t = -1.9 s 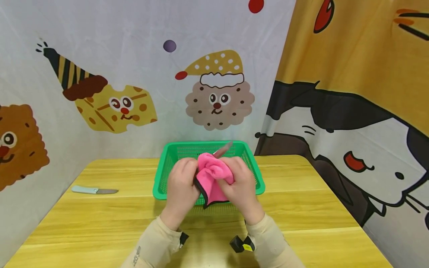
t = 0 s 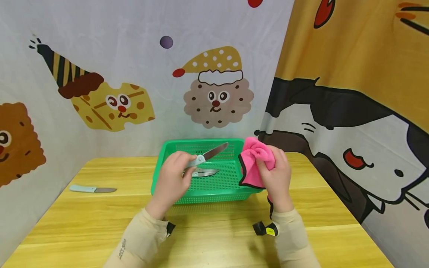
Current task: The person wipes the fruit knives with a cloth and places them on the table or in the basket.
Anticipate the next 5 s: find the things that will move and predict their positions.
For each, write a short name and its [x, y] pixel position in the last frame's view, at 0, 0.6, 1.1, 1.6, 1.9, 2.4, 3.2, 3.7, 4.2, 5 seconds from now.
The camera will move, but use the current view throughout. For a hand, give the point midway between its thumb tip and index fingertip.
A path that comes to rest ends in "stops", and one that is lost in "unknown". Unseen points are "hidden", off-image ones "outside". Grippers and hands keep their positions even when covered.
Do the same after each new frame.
fruit knife with pale blue handle: [202, 158] [204, 143] [205, 140] [204, 145] [203, 149] [199, 158] [195, 162] stops
left hand: [197, 164] [198, 148] [201, 143] [199, 148] [199, 151] [195, 158] [196, 156] [190, 138] [165, 136] [115, 168]

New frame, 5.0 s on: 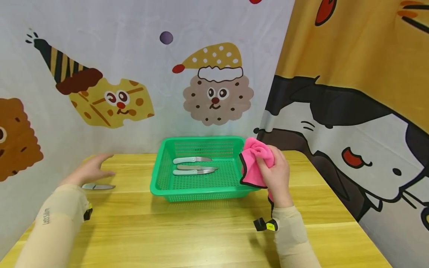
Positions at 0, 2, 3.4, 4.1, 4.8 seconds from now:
pink cloth with black trim: [255, 161] [241, 183] [213, 175] [208, 176] [222, 165]
fruit knife with pale blue handle: [92, 187] [100, 170] [177, 143] [207, 149] [200, 162]
left hand: [114, 165] [96, 176] [179, 155] [199, 166] [203, 167]
right hand: [260, 152] [244, 174] [216, 166] [211, 167] [227, 156]

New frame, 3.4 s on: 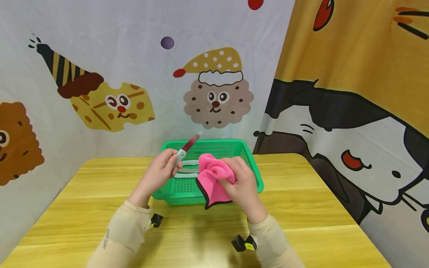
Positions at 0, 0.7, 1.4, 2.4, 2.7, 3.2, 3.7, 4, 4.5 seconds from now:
pink cloth with black trim: [214, 179] [209, 179] [223, 168] [236, 161] [225, 169] [213, 175] [227, 167] [235, 163] [235, 162]
fruit knife with pale blue handle: [184, 151] [210, 155] [204, 167] [202, 162] [205, 164] [213, 155] [207, 170] [208, 168] [199, 158]
left hand: [180, 158] [200, 170] [204, 170] [201, 167] [203, 168] [203, 170] [206, 173] [207, 173] [196, 165]
right hand: [217, 169] [212, 170] [228, 159] [241, 154] [229, 159] [214, 169] [228, 160] [237, 155] [238, 154]

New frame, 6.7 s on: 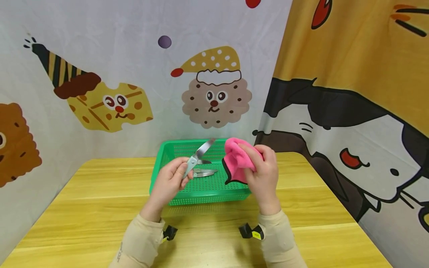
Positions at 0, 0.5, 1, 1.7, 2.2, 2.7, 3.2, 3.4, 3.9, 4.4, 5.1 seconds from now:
pink cloth with black trim: [239, 159] [228, 164] [212, 175] [227, 166] [241, 158] [242, 158] [240, 158] [239, 159] [230, 164] [211, 177] [220, 171]
fruit knife with pale blue handle: [195, 158] [195, 158] [214, 153] [206, 168] [204, 165] [185, 154] [175, 150] [174, 150] [186, 153] [211, 155] [201, 164]
left hand: [193, 165] [193, 165] [201, 169] [205, 172] [202, 170] [184, 161] [173, 154] [172, 154] [182, 157] [193, 164] [201, 166]
right hand: [242, 151] [232, 157] [215, 166] [231, 157] [246, 150] [249, 149] [247, 150] [246, 151] [234, 156] [214, 168] [223, 162]

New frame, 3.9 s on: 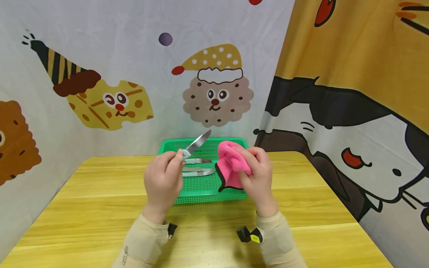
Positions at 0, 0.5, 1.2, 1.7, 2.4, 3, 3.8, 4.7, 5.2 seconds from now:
pink cloth with black trim: [231, 164] [213, 177] [221, 171] [234, 163] [238, 160] [213, 175] [232, 164] [243, 159] [224, 170]
fruit knife with pale blue handle: [187, 153] [212, 154] [202, 163] [205, 163] [203, 160] [215, 153] [206, 164] stops
left hand: [183, 156] [194, 164] [202, 165] [202, 165] [198, 163] [197, 165] [204, 165] stops
right hand: [236, 156] [215, 168] [225, 162] [240, 155] [242, 153] [216, 166] [236, 156] [248, 152] [226, 162]

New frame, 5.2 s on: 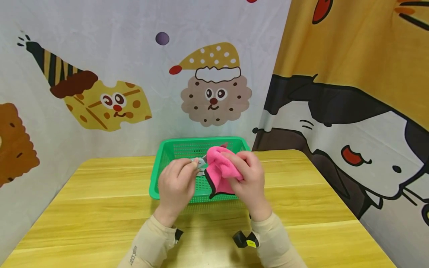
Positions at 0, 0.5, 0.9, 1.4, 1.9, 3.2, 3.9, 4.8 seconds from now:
pink cloth with black trim: [222, 169] [210, 181] [211, 179] [217, 174] [232, 165] [275, 152] [279, 153] [285, 157]
fruit knife with pale blue handle: [202, 162] [215, 157] [216, 157] [223, 153] [207, 166] [198, 161] [201, 145] [201, 155]
left hand: [199, 164] [197, 170] [195, 171] [202, 168] [204, 168] [194, 167] [198, 148] [200, 155]
right hand: [224, 161] [210, 170] [212, 169] [219, 164] [234, 155] [285, 142] [288, 142] [295, 148]

